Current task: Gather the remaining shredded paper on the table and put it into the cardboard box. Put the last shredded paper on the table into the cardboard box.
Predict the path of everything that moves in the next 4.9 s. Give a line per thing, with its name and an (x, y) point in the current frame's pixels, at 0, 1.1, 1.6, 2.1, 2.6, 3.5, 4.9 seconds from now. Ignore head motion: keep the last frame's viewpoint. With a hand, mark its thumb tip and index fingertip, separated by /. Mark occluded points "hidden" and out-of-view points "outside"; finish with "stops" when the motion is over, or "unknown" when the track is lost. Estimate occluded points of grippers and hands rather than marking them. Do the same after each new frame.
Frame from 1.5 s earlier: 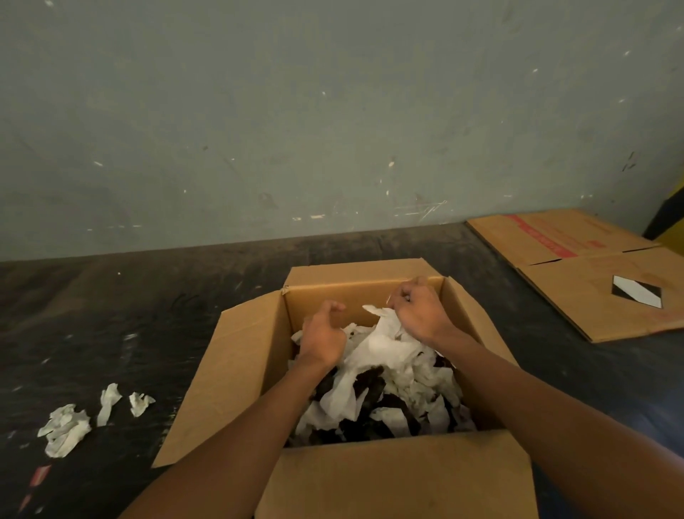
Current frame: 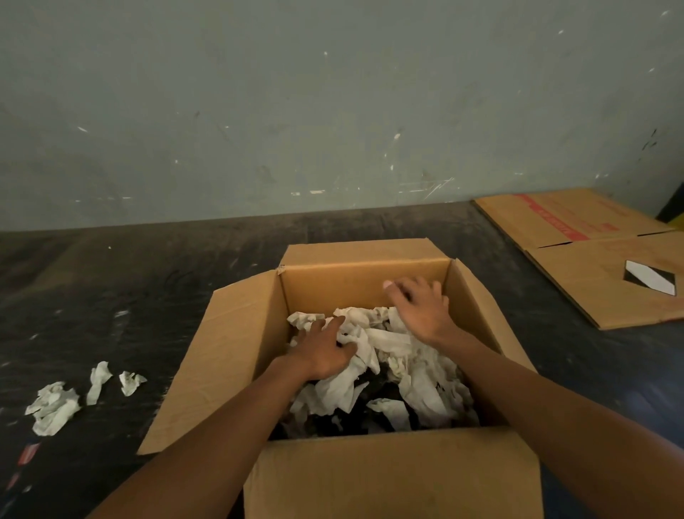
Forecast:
pile of white shredded paper: (379, 369) (376, 367) (371, 359) stops
bunch of crumpled white paper scraps: (71, 399) (71, 399) (71, 399) (71, 399) (71, 399) (71, 399) (81, 387)
white paper strip: hidden hidden hidden outside outside outside (89, 466)
left hand: (358, 344)/(343, 315) (341, 383)/(336, 360) (347, 432)/(347, 427) (360, 393)/(344, 370) (332, 367)/(330, 365) outside (88, 399)/(87, 360)
right hand: (388, 278)/(385, 282) (406, 348)/(397, 329) (427, 419)/(427, 404) (403, 383)/(408, 347) (399, 337)/(406, 331) outside (29, 494)/(36, 488)

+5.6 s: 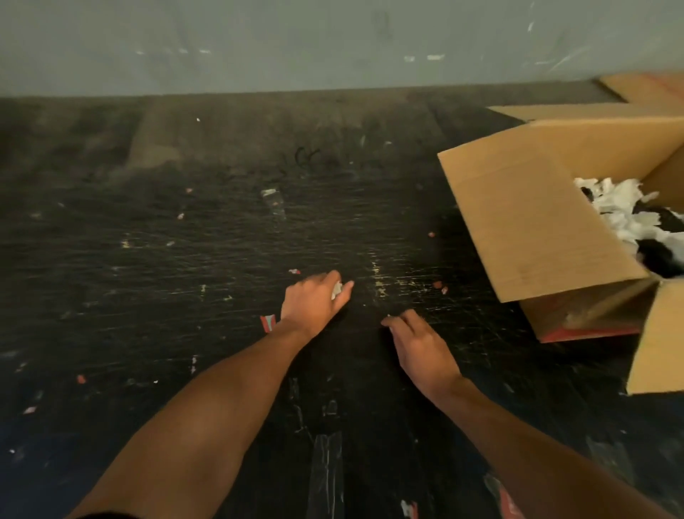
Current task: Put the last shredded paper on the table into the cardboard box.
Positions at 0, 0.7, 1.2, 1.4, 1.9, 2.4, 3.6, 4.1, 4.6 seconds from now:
pile of white shredded paper: (631, 219) (631, 219) (631, 219) (631, 219) (631, 219) (631, 219) (613, 241) (663, 222) (649, 222)
bunch of crumpled white paper scraps: (335, 290) (308, 309) (515, 228) (675, 177) outside (639, 158) hidden hidden hidden
white paper strip: (369, 331) (438, 326) (559, 253) (603, 227) outside hidden hidden hidden hidden
left hand: (349, 283)/(337, 284) (303, 281)/(310, 301) (554, 178)/(528, 225) outside outside outside/(642, 144) (616, 220)/(580, 201) outside/(665, 261) (673, 271)/(648, 273)
right hand: (394, 338)/(383, 316) (427, 329)/(420, 327) outside/(680, 303) outside outside outside/(674, 134) (619, 214)/(578, 209) outside/(672, 237) outside/(659, 250)

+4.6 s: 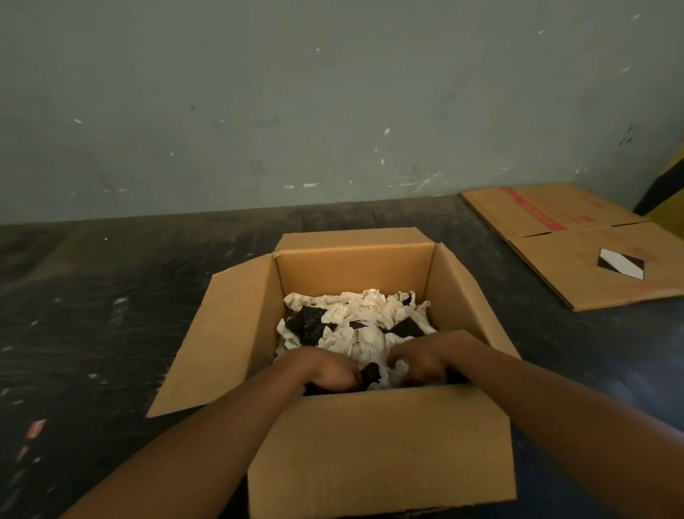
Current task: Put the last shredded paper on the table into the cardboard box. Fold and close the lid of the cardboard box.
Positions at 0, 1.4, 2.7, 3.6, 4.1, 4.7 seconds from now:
cardboard box: (363, 364) (276, 415) (262, 442) (270, 440) (263, 442) (279, 397)
pile of white shredded paper: (358, 336) (264, 406) (264, 406) (264, 406) hidden hidden
left hand: (355, 385)/(361, 384) (155, 412)/(133, 384) (166, 461)/(193, 417) (156, 463)/(173, 433) (29, 450)/(103, 418) (173, 378)/(149, 335)
right hand: (399, 382)/(386, 361) (460, 348)/(475, 336) (279, 481)/(285, 438) outside/(393, 458) (397, 427)/(398, 408) (361, 345)/(372, 336)

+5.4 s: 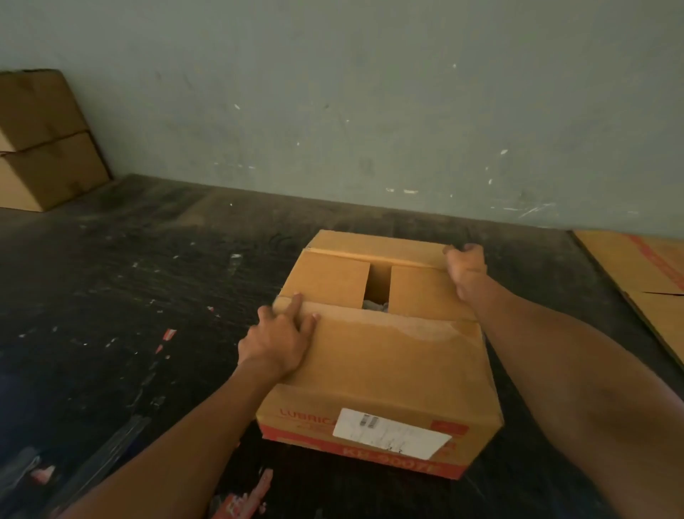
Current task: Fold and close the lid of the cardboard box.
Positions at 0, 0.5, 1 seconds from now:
cardboard box: (379, 348) (376, 352) (367, 360)
left hand: (315, 311)/(297, 289) (315, 311)/(275, 275) (314, 310)/(296, 286)
right hand: (446, 249)/(463, 249) (476, 266)/(473, 249) (429, 336)/(443, 310)

